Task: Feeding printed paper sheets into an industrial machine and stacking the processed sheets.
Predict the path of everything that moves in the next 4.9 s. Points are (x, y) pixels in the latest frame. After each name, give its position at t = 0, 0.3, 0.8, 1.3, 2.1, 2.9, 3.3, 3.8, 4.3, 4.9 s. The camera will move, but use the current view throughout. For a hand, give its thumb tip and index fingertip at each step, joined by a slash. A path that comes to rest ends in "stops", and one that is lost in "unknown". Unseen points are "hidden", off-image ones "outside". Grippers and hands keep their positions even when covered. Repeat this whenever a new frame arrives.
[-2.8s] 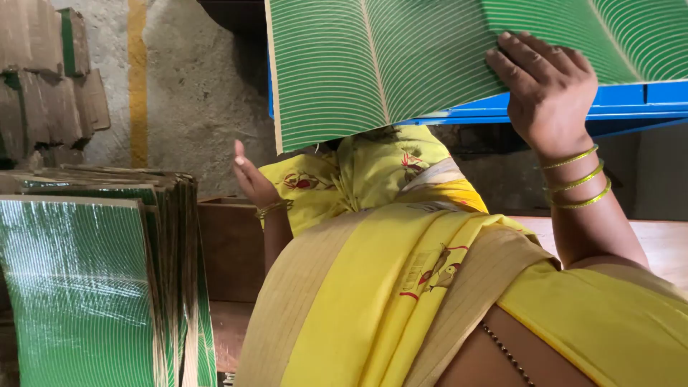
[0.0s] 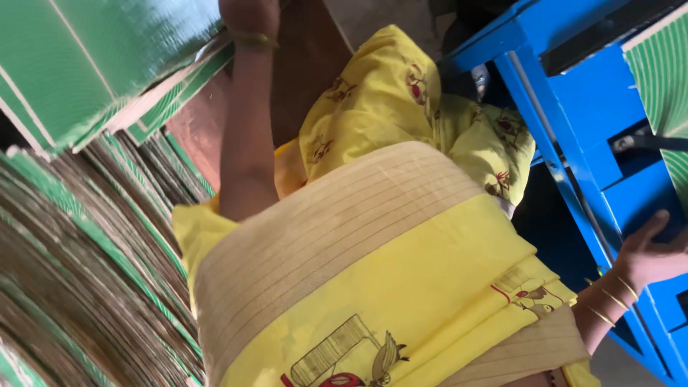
green leaf-print paper sheet: (107, 48) outside (561, 91) (574, 112) (634, 148) outside (678, 194) hidden hidden (629, 196)
left hand: outside (477, 60)/(497, 46) (395, 75)/(424, 53) (385, 73)/(401, 40) (427, 101)/(460, 94) (365, 118)/(368, 98) (367, 124)/(368, 99) (360, 118)/(363, 101) (355, 114)/(361, 97) outside
right hand: (656, 224)/(685, 216) (587, 173)/(649, 154) (610, 227)/(604, 208) (618, 236)/(609, 223) (607, 219)/(615, 200) outside outside unknown

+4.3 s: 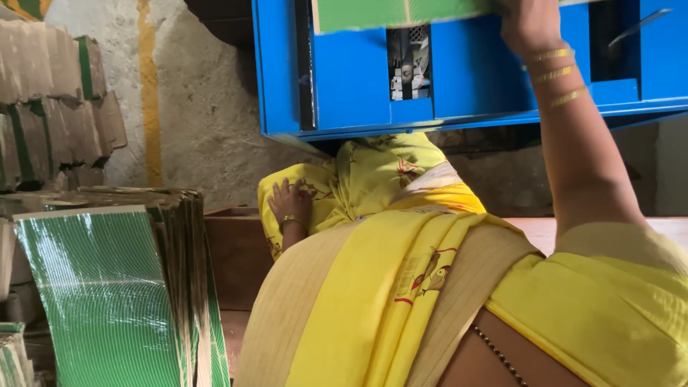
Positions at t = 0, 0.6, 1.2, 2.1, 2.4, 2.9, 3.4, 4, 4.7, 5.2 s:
green leaf-print paper sheet: hidden (500, 37) (487, 24) hidden hidden hidden hidden hidden hidden hidden
green leaf-print paper sheet: (102, 301) (102, 301) (94, 289) (294, 114) (315, 111) (336, 103) (334, 99) (345, 98) (364, 75) (439, 41)
left hand: (308, 193)/(300, 180) (169, 246)/(122, 262) (156, 245)/(138, 238) (245, 200)/(236, 165) (218, 209)/(201, 186) (218, 208)/(200, 186) (219, 211)/(205, 179) (225, 207)/(223, 175) (226, 185)/(220, 149) unknown

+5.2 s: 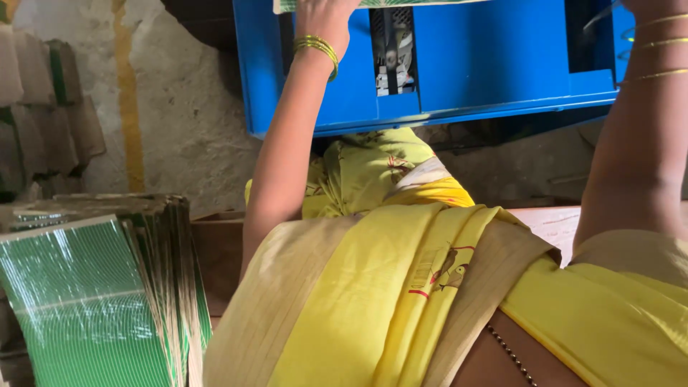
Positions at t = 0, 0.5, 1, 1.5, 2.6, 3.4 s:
green leaf-print paper sheet: (430, 46) (485, 22) (483, 29) (466, 7) hidden hidden

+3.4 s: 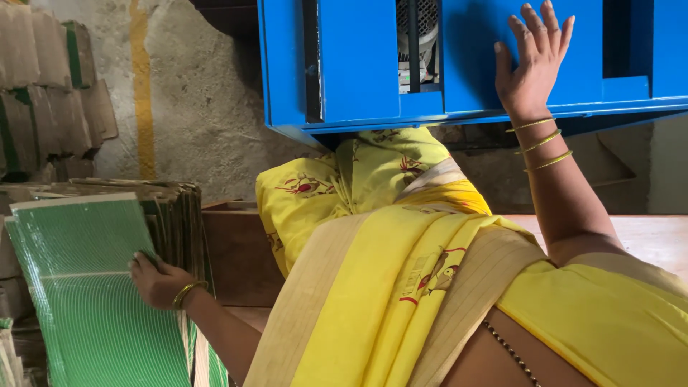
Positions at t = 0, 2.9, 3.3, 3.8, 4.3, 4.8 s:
green leaf-print paper sheet: (99, 296) outside outside hidden hidden hidden
green leaf-print paper sheet: hidden (92, 282) (92, 282) (92, 282) (100, 275) (123, 153)
left hand: (155, 259)/(137, 254) (200, 115)/(160, 96) (163, 223)/(115, 240) (177, 232)/(144, 232) (159, 230)/(157, 228) (211, 157)/(202, 137)
right hand: (502, 45)/(510, 23) (673, 8)/(680, 7) (528, 28)/(519, 3) (528, 37)/(523, 10) (522, 34)/(515, 10) (434, 43)/(442, 5)

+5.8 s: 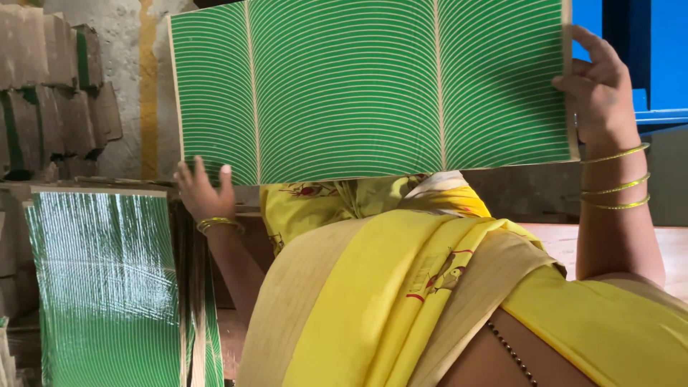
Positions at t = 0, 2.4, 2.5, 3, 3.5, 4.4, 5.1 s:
green leaf-print paper sheet: (360, 91) (517, 20) (510, 18) (483, 4) hidden hidden hidden
green leaf-print paper sheet: (107, 292) (107, 292) (107, 292) (107, 292) (107, 292) (109, 262) (299, 88)
left hand: (226, 166)/(197, 156) (342, 83)/(341, 63) (286, 97)/(276, 75) (179, 227)/(141, 229) (183, 228)/(144, 232) (171, 232)/(138, 234) (396, 132)/(401, 102)
right hand: (557, 80)/(568, 32) (618, 26)/outside (554, 37)/outside (511, 56)/(551, 13) (524, 56)/(552, 26) (523, 57)/(548, 25) (483, 55)/(466, 38)

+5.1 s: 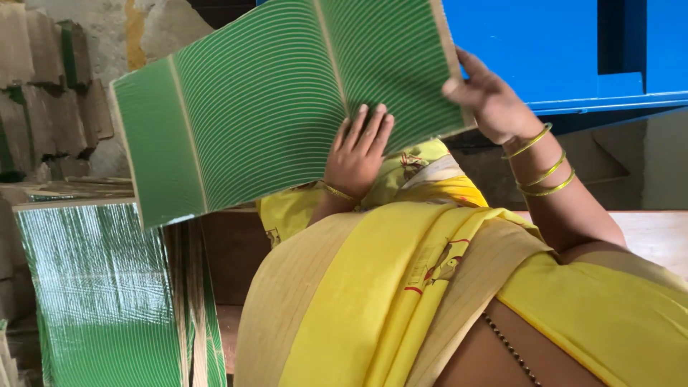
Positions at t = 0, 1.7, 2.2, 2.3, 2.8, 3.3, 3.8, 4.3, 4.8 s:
green leaf-print paper sheet: (279, 108) (497, 12) (497, 21) (499, 10) (499, 10) hidden hidden hidden hidden
green leaf-print paper sheet: (102, 296) (102, 296) (102, 296) (102, 296) (102, 296) (77, 309) (79, 267) (215, 92) (321, 67)
left hand: (381, 143)/(385, 114) (350, 38)/outside (352, 86)/(351, 48) (339, 93)/(335, 52) (151, 228)/(109, 243) (141, 258)/(135, 257) (122, 221)/(108, 217) (324, 132)/(322, 126) (243, 154)/(234, 111)

